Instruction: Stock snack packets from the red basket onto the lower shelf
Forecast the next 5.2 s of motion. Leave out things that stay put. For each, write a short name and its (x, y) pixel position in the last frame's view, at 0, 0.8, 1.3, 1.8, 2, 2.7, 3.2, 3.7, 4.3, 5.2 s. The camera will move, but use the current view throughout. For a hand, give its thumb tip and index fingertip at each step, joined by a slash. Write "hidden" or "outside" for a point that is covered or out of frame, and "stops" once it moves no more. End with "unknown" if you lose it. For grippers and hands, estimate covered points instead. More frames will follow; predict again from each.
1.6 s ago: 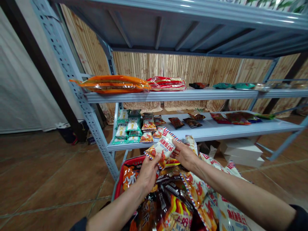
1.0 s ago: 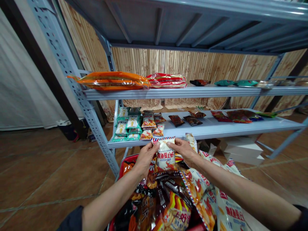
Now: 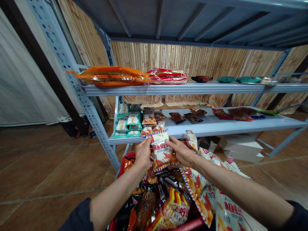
white shrimp snack packet with striped edges: (162, 151) (161, 152) (161, 151) (163, 149) (163, 147) (163, 146) (164, 144) stops
left hand: (153, 137)/(155, 138) (151, 136)/(151, 139) (150, 136)/(152, 138) (153, 138)/(155, 138) (154, 141)/(156, 139) (157, 146)/(158, 143) (160, 153)/(160, 147) (159, 154)/(159, 147) (159, 152)/(158, 146) (158, 151)/(155, 150)
right hand: (167, 141)/(164, 139) (164, 159)/(161, 149) (166, 159)/(162, 147) (166, 156)/(163, 148) (166, 156)/(164, 145) (165, 154)/(164, 145) (166, 152)/(165, 145) (169, 145)/(165, 145) (169, 149)/(166, 144) (169, 149)/(166, 143)

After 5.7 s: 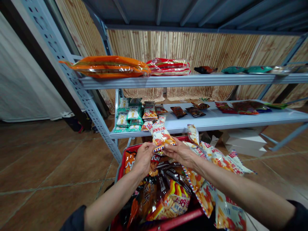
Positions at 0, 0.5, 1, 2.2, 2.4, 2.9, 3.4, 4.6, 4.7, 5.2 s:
white shrimp snack packet with striped edges: (162, 137) (162, 137) (162, 137) (154, 139) (155, 139) (158, 142) (161, 142) (165, 140) (166, 139) (166, 138)
left hand: (157, 144)/(155, 146) (157, 140)/(156, 145) (158, 141)/(155, 146) (151, 138)/(155, 136) (152, 140)/(155, 135) (150, 135)/(152, 132) (150, 130)/(152, 131) (153, 126)/(157, 129) (156, 130)/(159, 132) (167, 147)/(165, 142)
right hand: (166, 145)/(166, 136) (165, 146)/(168, 135) (165, 147)/(171, 133) (162, 155)/(157, 144) (166, 144)/(168, 131) (167, 149)/(165, 138) (170, 151)/(167, 140) (173, 150)/(173, 143) (173, 148)/(174, 141) (172, 147)/(173, 141)

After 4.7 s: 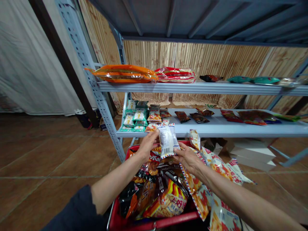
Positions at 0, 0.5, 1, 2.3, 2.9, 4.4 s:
white shrimp snack packet with striped edges: (167, 140) (168, 140) (169, 145) (169, 146) (169, 142) (168, 133)
left hand: (159, 131)/(162, 133) (168, 148)/(167, 143) (166, 154)/(167, 146) (169, 159)/(170, 158) (171, 154)/(171, 153) (171, 146)/(166, 139)
right hand: (173, 149)/(175, 143) (173, 148)/(174, 143) (176, 141)/(174, 143) (179, 137)/(180, 139) (173, 140)/(174, 138) (173, 139)/(170, 135)

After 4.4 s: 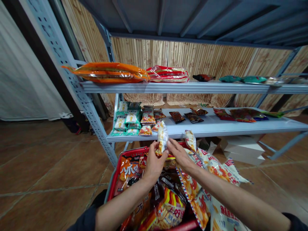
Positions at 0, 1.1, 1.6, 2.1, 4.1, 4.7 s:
white shrimp snack packet with striped edges: (162, 137) (167, 132) (168, 133) (161, 129) (163, 116) (160, 122)
left hand: (167, 151)/(161, 143) (164, 138)/(162, 135) (167, 137)/(165, 135) (159, 130)/(158, 128) (159, 117)/(158, 116) (149, 134)/(152, 127)
right hand: (168, 144)/(165, 139) (171, 133)/(170, 133) (171, 132)/(170, 133) (169, 126)/(167, 128) unknown

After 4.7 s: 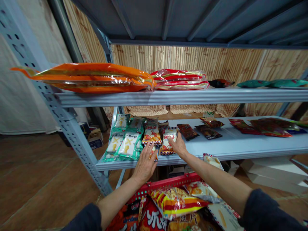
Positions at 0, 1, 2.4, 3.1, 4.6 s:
left hand: (155, 161)/(158, 150) (137, 133)/(129, 122) (142, 131)/(140, 127) (141, 126)/(139, 123) (161, 159)/(166, 155)

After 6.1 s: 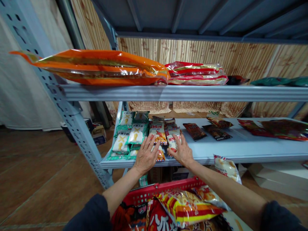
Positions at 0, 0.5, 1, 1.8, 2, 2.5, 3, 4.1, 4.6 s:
left hand: (157, 151)/(160, 140) (155, 156)/(159, 144) (144, 148)/(141, 134) stops
right hand: (169, 149)/(174, 135) (171, 147)/(174, 135) (171, 147)/(174, 135) (170, 152)/(174, 137) (171, 156)/(173, 140) (172, 155)/(174, 140) (171, 156)/(174, 141) (171, 155)/(172, 140) (172, 158)/(174, 142)

